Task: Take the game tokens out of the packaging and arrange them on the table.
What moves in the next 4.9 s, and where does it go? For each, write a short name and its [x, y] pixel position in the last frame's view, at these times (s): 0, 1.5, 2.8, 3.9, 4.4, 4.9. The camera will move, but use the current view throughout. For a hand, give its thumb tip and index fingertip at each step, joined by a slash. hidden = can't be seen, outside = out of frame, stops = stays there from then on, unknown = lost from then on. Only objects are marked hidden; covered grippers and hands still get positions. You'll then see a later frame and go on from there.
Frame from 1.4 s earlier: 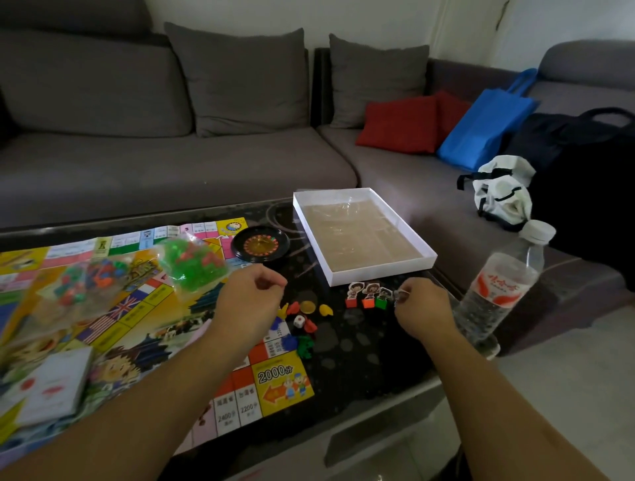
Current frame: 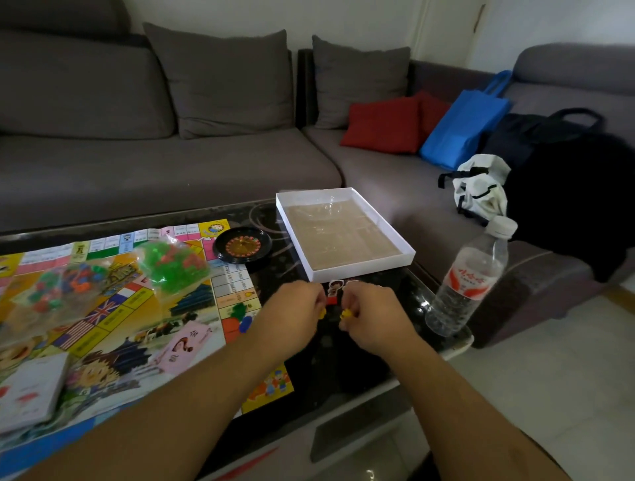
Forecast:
yellow plastic token: [346, 314] [334, 323] stops
red plastic token: hidden [277, 312] [329, 288] [375, 325] [375, 329] [375, 333]
green plastic token: [238, 311] [238, 311] [238, 311] [238, 311] [238, 311] [226, 298]
left hand: [316, 304]/[322, 304] [266, 313]/[286, 295] [324, 295]/[330, 293] [250, 292]/[255, 295] [208, 280]/[217, 269] [237, 299]/[234, 297]
right hand: [344, 326]/[343, 311] [347, 299]/[336, 285] [334, 295]/[325, 284] [369, 340]/[373, 328] [352, 306]/[353, 309] [277, 346]/[287, 330]

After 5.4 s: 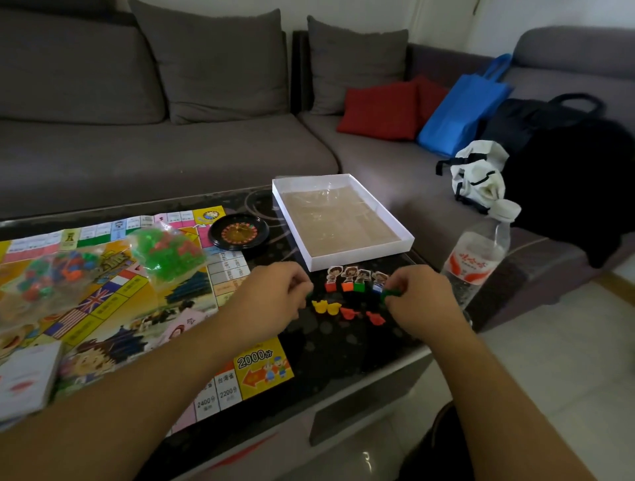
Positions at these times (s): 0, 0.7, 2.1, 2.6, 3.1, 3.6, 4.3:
green plastic token: [390, 294] hidden [389, 309] stops
green plastic token: [266, 289] [330, 296] [402, 319] stops
blue plastic token: hidden hidden hidden [272, 314] [316, 324] stops
blue plastic token: hidden hidden hidden [309, 315] [333, 328] [335, 333] [335, 333]
white die: [275, 309] [275, 309] [275, 309] [275, 309] [279, 308] [283, 308] [297, 308]
left hand: [308, 281]/[311, 286] [334, 303]/[337, 297] [251, 298]/[233, 312] [273, 318]/[274, 312] [315, 331]/[320, 321] [287, 306]/[285, 305] [291, 286]/[294, 280]
right hand: [385, 299]/[377, 291] [335, 301]/[337, 294] [255, 318]/[268, 316] [310, 323]/[303, 317] [336, 337]/[329, 324] [342, 312]/[338, 306] [342, 300]/[333, 300]

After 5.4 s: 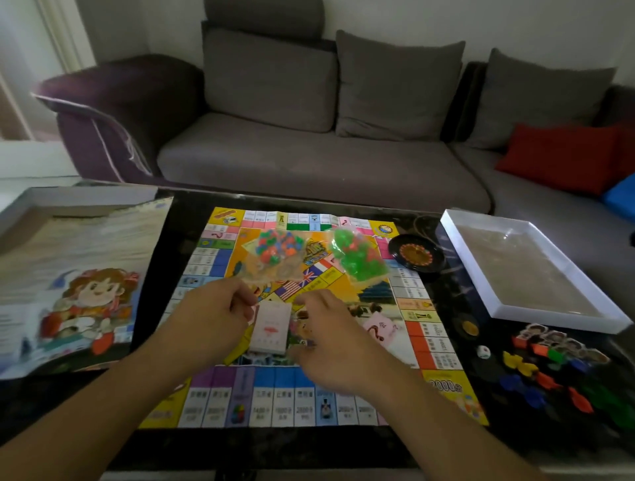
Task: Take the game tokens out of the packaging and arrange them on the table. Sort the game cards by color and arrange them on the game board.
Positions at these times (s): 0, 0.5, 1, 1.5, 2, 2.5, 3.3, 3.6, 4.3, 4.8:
stack of white cards: [271, 326] [268, 330] [291, 329] [308, 315] [306, 307] [302, 311] [297, 302] [289, 301] [304, 323] [309, 307]
stack of yellow cards: hidden hidden hidden hidden hidden hidden hidden hidden [286, 309] [274, 288]
left hand: [235, 305]/[254, 307] [234, 303]/[244, 300] [248, 308]/[257, 304] [302, 314]/[288, 301] [306, 308]/[316, 305] [294, 313]/[303, 307] [313, 290]/[327, 311] [304, 285]/[313, 308] [311, 312]/[330, 326] [307, 299]/[317, 289]
right hand: [286, 348]/[291, 298] [255, 363]/[265, 295] [288, 336]/[297, 316] [304, 323]/[312, 301] [304, 292]/[317, 286] [302, 335]/[315, 258] [280, 329]/[301, 266] [274, 346]/[298, 262] [289, 366]/[293, 265] [318, 293]/[331, 262]

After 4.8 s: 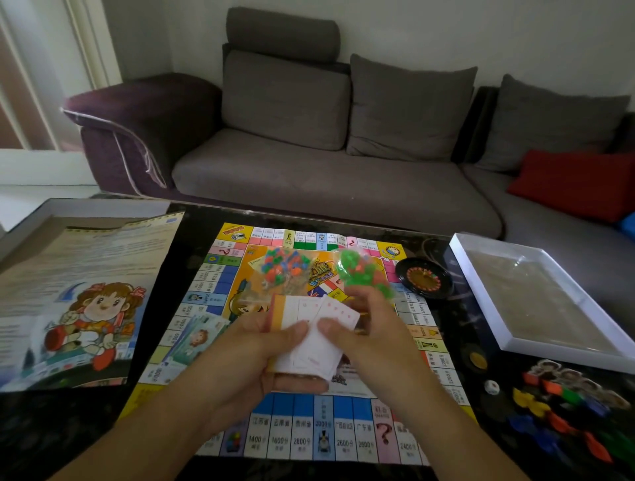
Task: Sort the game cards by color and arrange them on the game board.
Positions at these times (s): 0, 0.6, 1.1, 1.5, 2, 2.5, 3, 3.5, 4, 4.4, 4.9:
stack of white cards: [313, 335] [327, 328] [334, 329] [309, 356] [407, 323] [410, 330] [413, 338] stops
stack of yellow cards: [278, 313] [273, 311] [285, 323] [263, 314] [281, 324] [300, 332] [306, 330] [311, 331] [313, 333] [321, 331] [329, 320]
stack of red cards: hidden [255, 306] [261, 309] [233, 297] [252, 306] [267, 311] [264, 314] [264, 312] [265, 313] [270, 319] [288, 330]
left hand: [311, 327]/[322, 315] [306, 321]/[308, 307] [305, 324]/[309, 311] [275, 302]/[272, 295] [294, 315]/[288, 304] [314, 326]/[311, 313] [306, 325]/[311, 310] [299, 320]/[303, 310] [303, 318]/[302, 310] [301, 316]/[299, 308] [299, 319]/[310, 317]
right hand: [322, 320]/[337, 287] [326, 324]/[320, 311] [328, 319]/[323, 303] [333, 390]/[318, 346] [410, 329]/[418, 315] [331, 323]/[326, 320] [319, 324]/[312, 321] [320, 323]/[314, 314] [320, 323]/[315, 314] [325, 320]/[319, 315] [321, 320]/[322, 307]

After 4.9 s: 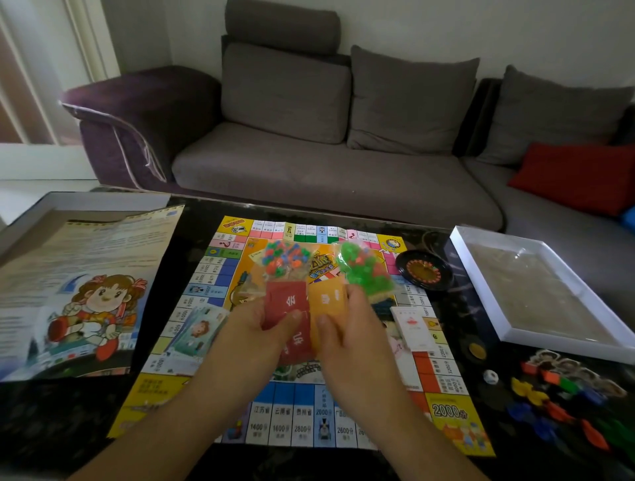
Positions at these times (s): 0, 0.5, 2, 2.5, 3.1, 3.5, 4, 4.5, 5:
stack of yellow cards: [328, 309] [374, 305] hidden [378, 332] stops
stack of red cards: [288, 319] [285, 325] [333, 320] [324, 319] stops
stack of play money: [197, 331] [197, 331] [197, 331] [207, 316] [215, 328] [216, 332] [228, 332] [227, 320] [195, 292]
left hand: [300, 310]/[310, 307] [286, 318]/[298, 308] [299, 338]/[302, 331] [232, 341]/[190, 318] [224, 351]/[199, 329] [214, 362]/[200, 341] [214, 355]/[201, 326] [220, 340]/[213, 335] [214, 319]/[199, 313]
right hand: [321, 310]/[322, 298] [374, 321]/[382, 301] [337, 332]/[340, 311] [321, 324]/[321, 325] [318, 341]/[317, 343] [303, 346]/[301, 346] [298, 355]/[291, 352] [294, 361]/[285, 352] [206, 369]/[227, 309]

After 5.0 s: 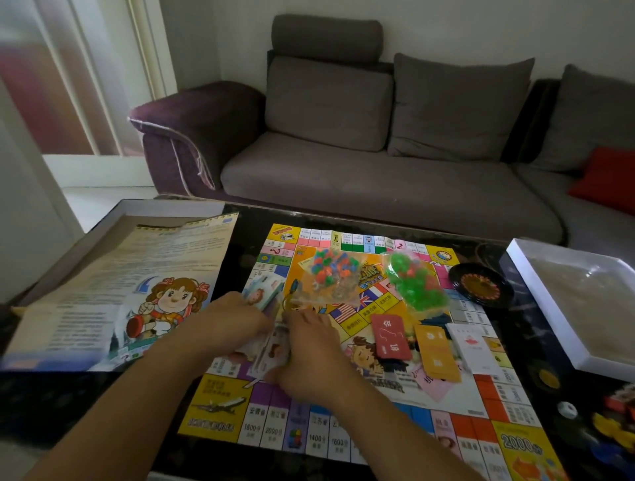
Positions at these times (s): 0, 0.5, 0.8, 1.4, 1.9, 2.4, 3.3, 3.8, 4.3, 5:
stack of play money: [258, 299] [265, 295] [335, 318] [373, 347] [355, 348] [351, 335] [348, 323] [342, 321] [299, 295] [313, 307]
teal play banknotes: hidden hidden hidden hidden hidden hidden [390, 330] [394, 329] [372, 375] [363, 402]
left hand: [273, 326]/[258, 319] [283, 315]/[275, 312] [352, 343]/[329, 314] [402, 346]/[378, 340] [378, 334]/[379, 334] [366, 333]/[370, 322] [364, 321]/[365, 299] [361, 318]/[361, 299] [313, 291]/[309, 284] [326, 304]/[323, 290]
right hand: [264, 374]/[282, 316] [308, 330]/[306, 332] [350, 343]/[329, 330] [370, 339]/[362, 330] [322, 405]/[339, 277] [335, 396]/[356, 272] [382, 311]/[379, 319] [389, 311]/[380, 312] [367, 368]/[379, 347] [361, 379]/[361, 353]

